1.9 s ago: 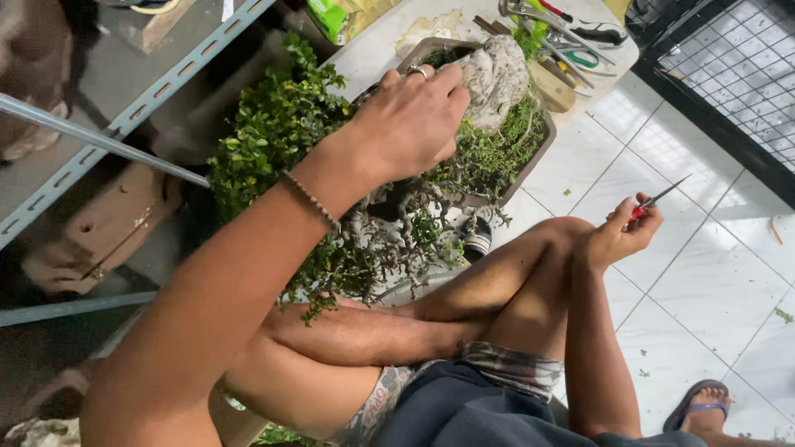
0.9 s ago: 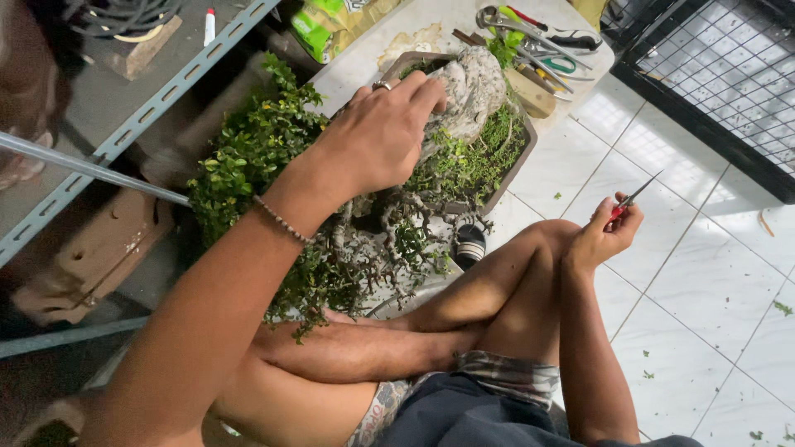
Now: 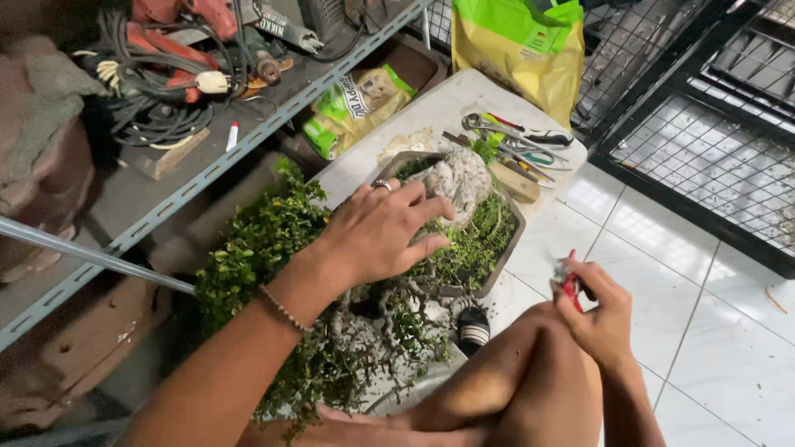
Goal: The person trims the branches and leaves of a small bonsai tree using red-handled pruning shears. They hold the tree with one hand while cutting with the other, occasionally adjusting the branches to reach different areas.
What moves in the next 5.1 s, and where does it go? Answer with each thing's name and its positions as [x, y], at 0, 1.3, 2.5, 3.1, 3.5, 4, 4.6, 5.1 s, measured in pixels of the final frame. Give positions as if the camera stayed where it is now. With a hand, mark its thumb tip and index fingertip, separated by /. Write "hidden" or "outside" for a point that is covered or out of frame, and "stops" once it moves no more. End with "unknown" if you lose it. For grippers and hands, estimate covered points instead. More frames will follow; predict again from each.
red-handled pruning shears: [568, 281] [534, 266] [498, 240] [497, 231] [497, 233] [501, 239] [496, 241] [519, 253]
left hand: [446, 235]/[445, 215] [437, 252]/[438, 221] [431, 253]/[430, 224] [434, 253]/[430, 223] [435, 251]/[432, 222] [434, 254]/[431, 223] [436, 252]/[433, 225] [441, 247]/[435, 232]
right hand: [548, 288]/[559, 264] [547, 285]/[529, 260] [510, 248]/[484, 233] [503, 243]/[481, 221] [501, 243]/[481, 223] [505, 246]/[485, 232] [499, 250]/[482, 232] [534, 273]/[513, 244]

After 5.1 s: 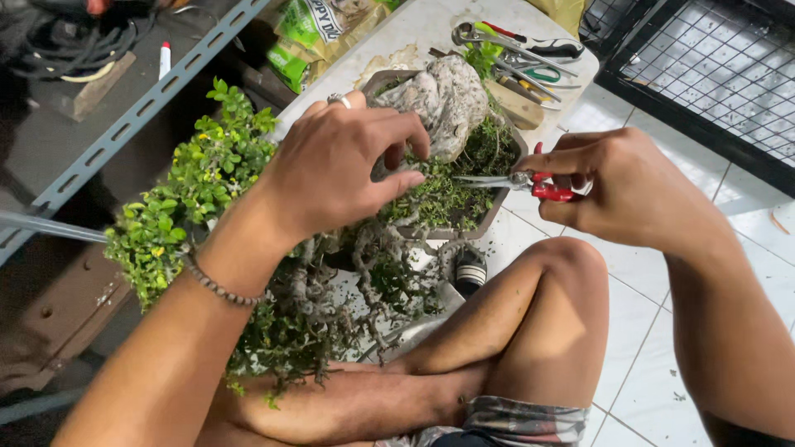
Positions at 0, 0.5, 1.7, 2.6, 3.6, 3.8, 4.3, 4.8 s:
red-handled pruning shears: [524, 181] [511, 168] [498, 173] [503, 179] [454, 234] [456, 222] [455, 229] [452, 213]
right hand: [542, 205]/[517, 171] [537, 196]/[510, 153] [525, 197]/[522, 182] [520, 197]/[531, 193] [452, 249]/[453, 221] [457, 250]/[449, 211] [448, 248]/[447, 221] [447, 248]/[450, 213]

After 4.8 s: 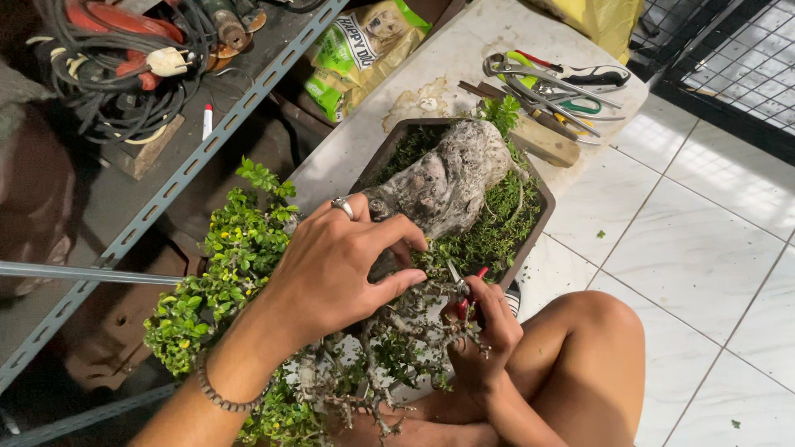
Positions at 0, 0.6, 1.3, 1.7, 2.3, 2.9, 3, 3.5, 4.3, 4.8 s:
red-handled pruning shears: [462, 292] [460, 296] [456, 297] [465, 310] [464, 313] [470, 307] [482, 303] [505, 287] [505, 279] [502, 278]
right hand: [453, 337]/[464, 285] [453, 330]/[459, 290] [447, 309]/[452, 289] [459, 335]/[435, 301] [457, 332]/[439, 321] [458, 313]/[450, 322] [474, 317]/[469, 305] [514, 289]/[505, 269] [516, 279]/[509, 262] [517, 277]/[506, 262]

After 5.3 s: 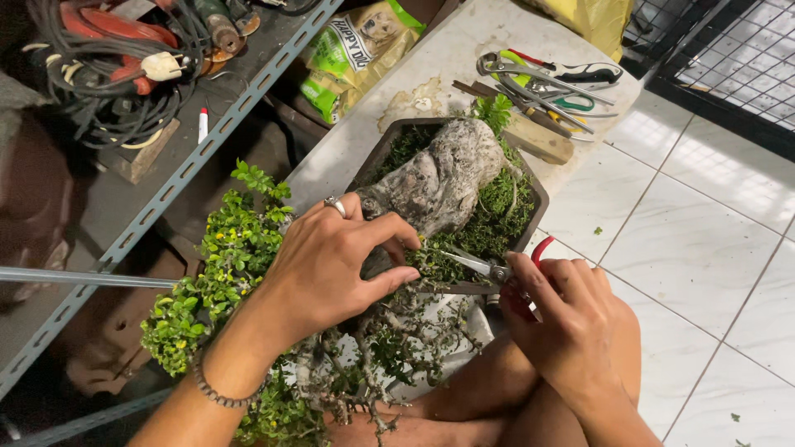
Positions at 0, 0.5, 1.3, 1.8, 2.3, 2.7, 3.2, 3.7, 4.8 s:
red-handled pruning shears: [503, 276] [498, 277] [490, 276] [485, 280] [458, 275] [464, 276] [468, 286] [480, 274] [487, 264]
left hand: [416, 276]/[410, 248] [416, 275]/[410, 249] [416, 276]/[411, 248] [415, 274]/[409, 247] [415, 274]/[409, 247] [415, 274]/[409, 247] [415, 275]/[410, 247] [414, 274]/[410, 247] [412, 248]/[401, 246]
right hand: [513, 275]/[509, 261] [498, 275]/[503, 259] [498, 266]/[490, 262] [486, 288]/[484, 264] [455, 294]/[457, 261] [459, 282]/[459, 269] [467, 306]/[451, 285] [470, 293]/[454, 275] [497, 265]/[485, 250]

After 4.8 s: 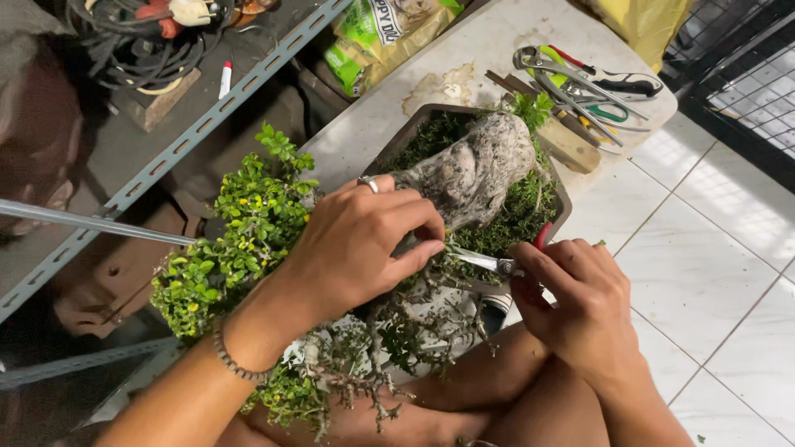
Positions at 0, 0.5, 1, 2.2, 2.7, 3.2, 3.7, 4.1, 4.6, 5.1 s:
red-handled pruning shears: [511, 267] [501, 267] [496, 264] [531, 265] [518, 261] [613, 219] [607, 246] [581, 272] [558, 262] [536, 259]
left hand: [444, 243]/[433, 239] [439, 241]/[431, 237] [436, 240]/[439, 233] [435, 241]/[437, 235] [432, 238]/[430, 239] [430, 226]/[419, 229] [443, 250]/[440, 232] [435, 242]/[429, 240] [441, 257]/[438, 252] [435, 251]/[428, 261]
right hand: [521, 269]/[512, 253] [509, 272]/[501, 251] [501, 280]/[494, 253] [538, 284]/[534, 242] [531, 265]/[527, 253] [624, 249]/[623, 206] [614, 278]/[617, 230] [594, 306]/[588, 256] [583, 290]/[557, 250] [551, 281]/[537, 240]

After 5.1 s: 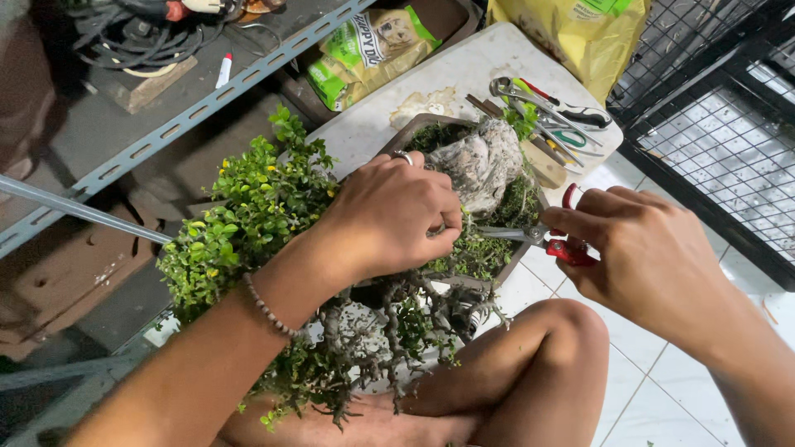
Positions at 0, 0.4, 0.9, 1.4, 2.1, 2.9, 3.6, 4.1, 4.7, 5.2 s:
red-handled pruning shears: [543, 237] [541, 237] [548, 229] [549, 232] [548, 236] [629, 252] outside outside outside outside
left hand: [454, 227]/[445, 238] [452, 222]/[444, 242] [458, 224]/[456, 231] [452, 223]/[450, 237] [455, 226]/[459, 237] [459, 228]/[453, 230] [460, 234]/[469, 227] [485, 234]/[475, 227] [511, 221]/[469, 239] [484, 218]/[474, 240]
right hand: [557, 257]/[544, 220] [562, 255]/[546, 223] [568, 244]/[558, 221] [581, 251]/[558, 224] [582, 254]/[554, 243] [615, 271]/[616, 249] [757, 351]/[766, 368] [761, 362]/[766, 374] [771, 373]/[781, 406] [774, 379]/[779, 408]

